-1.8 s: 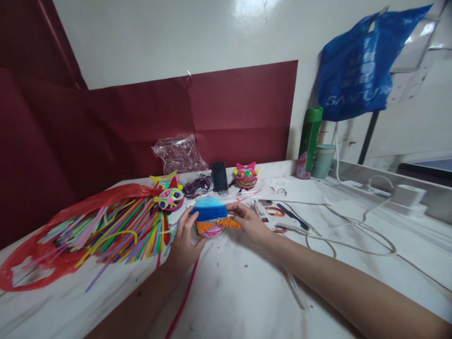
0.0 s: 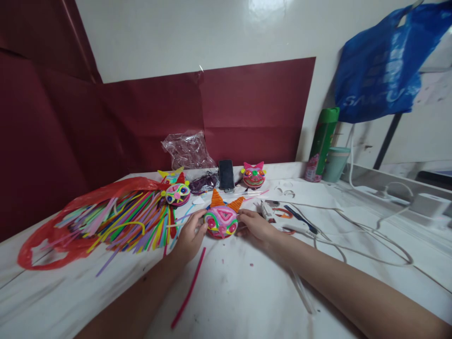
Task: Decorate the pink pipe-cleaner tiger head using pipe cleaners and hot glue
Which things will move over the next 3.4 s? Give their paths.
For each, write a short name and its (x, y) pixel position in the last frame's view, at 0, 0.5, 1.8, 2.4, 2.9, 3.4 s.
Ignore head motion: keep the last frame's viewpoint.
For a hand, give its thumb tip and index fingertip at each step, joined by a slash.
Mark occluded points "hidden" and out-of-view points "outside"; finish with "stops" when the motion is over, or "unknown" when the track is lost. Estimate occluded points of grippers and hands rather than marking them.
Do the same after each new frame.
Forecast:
right hand: (234, 218)/(235, 218) (234, 219)/(235, 219) (238, 208)/(234, 212) (236, 212)/(235, 213) (235, 222)/(233, 220) (230, 223)/(233, 224)

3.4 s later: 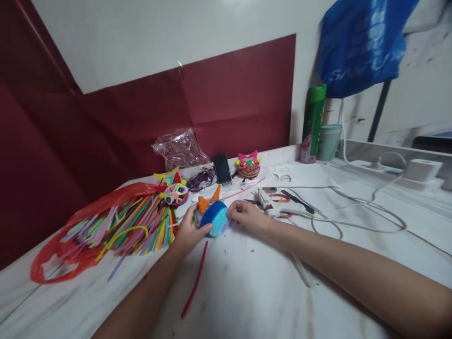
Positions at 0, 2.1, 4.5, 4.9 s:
pink and blue tiger head with orange ears: (212, 217) hidden (175, 201) (167, 191)
right hand: (228, 215)/(231, 215) (233, 231)/(230, 239) (200, 218)/(207, 227) (207, 216)/(207, 215)

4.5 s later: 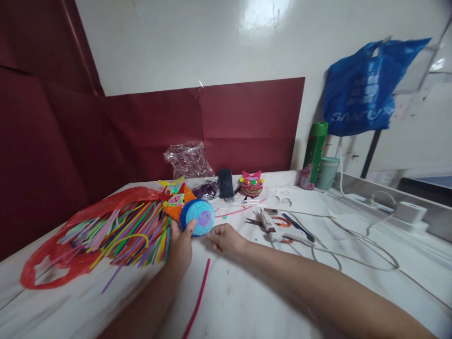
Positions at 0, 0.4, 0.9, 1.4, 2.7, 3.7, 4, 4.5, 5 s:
pink and blue tiger head with orange ears: (196, 218) (187, 205) (178, 203) (196, 202) (246, 257) (246, 257) (246, 257) (227, 246) (218, 238)
left hand: (193, 219)/(186, 210) (179, 205)/(176, 200) (167, 203)/(173, 198) (187, 204)/(192, 199) (223, 208)/(220, 213) (197, 184)/(196, 186) (212, 219)/(216, 208) (219, 271)/(219, 229) (219, 251)/(211, 225)
right hand: (206, 233)/(213, 243) (210, 231)/(210, 229) (208, 212)/(204, 213) (218, 209)/(215, 207) (231, 187)/(220, 195) (245, 201)/(239, 207) (264, 245)/(249, 233) (247, 234)/(237, 233) (231, 239)/(228, 226)

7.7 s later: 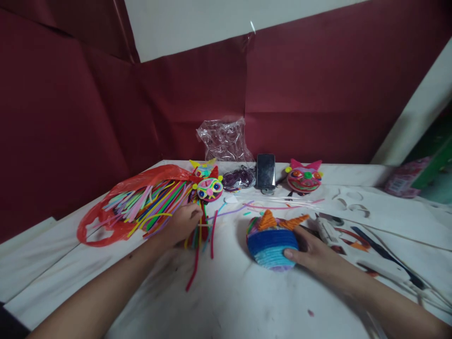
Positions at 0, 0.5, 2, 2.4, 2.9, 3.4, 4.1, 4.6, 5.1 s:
tiger head with red ears and yellow-rimmed eyes: (209, 188) (209, 188) (197, 153) (219, 181) (212, 194) stops
dark blue pipe cleaner: hidden hidden hidden hidden hidden hidden hidden (157, 204) (133, 179)
bent yellow pipe cleaner: (152, 217) (152, 217) (152, 217) (152, 217) (152, 217) (152, 217) (152, 217) (152, 217) (164, 192)
left hand: (202, 213)/(202, 220) (221, 219)/(221, 219) (203, 165)/(183, 142) (223, 192)/(215, 167) (160, 180)/(162, 182) (170, 230)/(167, 235) (169, 228)/(168, 232) (138, 209)/(132, 219) (78, 180)/(71, 190)

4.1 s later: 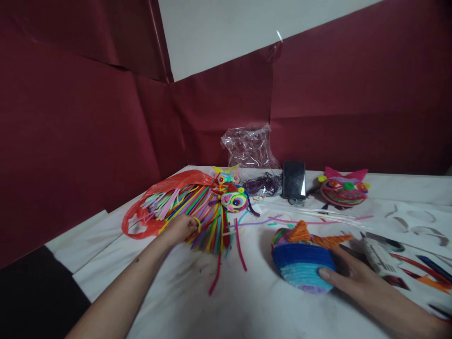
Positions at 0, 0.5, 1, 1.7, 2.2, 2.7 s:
dark blue pipe cleaner: hidden (186, 205) (169, 182) (205, 188) (196, 175) (359, 273)
bent yellow pipe cleaner: (185, 215) (185, 215) (196, 195) (228, 213) stops
left hand: (194, 228)/(194, 233) (170, 208)/(165, 216) (131, 181)/(127, 189) (180, 201)/(180, 204) (177, 195)/(174, 205) (267, 243)/(260, 254)
right hand: (315, 264)/(306, 249) (316, 265)/(308, 255) (315, 265)/(309, 254) (317, 266)/(313, 256) (322, 272)/(306, 244) (318, 269)/(305, 241)

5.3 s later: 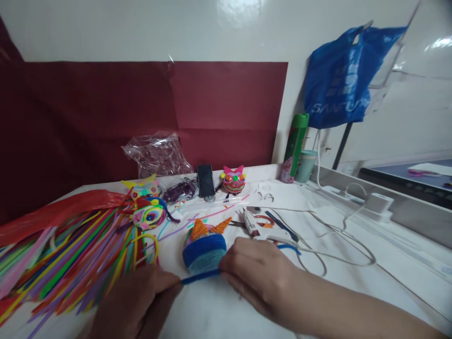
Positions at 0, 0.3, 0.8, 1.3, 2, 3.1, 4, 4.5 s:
pink and blue tiger head with orange ears: (204, 250) (204, 250) (208, 254) (211, 256) (210, 257) (204, 253) (206, 252) (207, 253)
dark blue pipe cleaner: (237, 264) (280, 239) (275, 226) (270, 231) (268, 230) (242, 238) (249, 258) (250, 261)
left hand: (164, 305)/(173, 294) (177, 257)/(176, 268) (213, 254)/(205, 226) (217, 260)/(207, 229) (208, 254)/(208, 228) (193, 240)/(196, 225) (186, 238)/(193, 232) (188, 239)/(197, 227)
right hand: (224, 281)/(217, 279) (231, 245)/(230, 255) (231, 232)/(231, 239) (229, 239)/(225, 243) (227, 240)/(227, 246) (227, 235)/(227, 242) (219, 241)/(222, 239) (221, 245)/(222, 242)

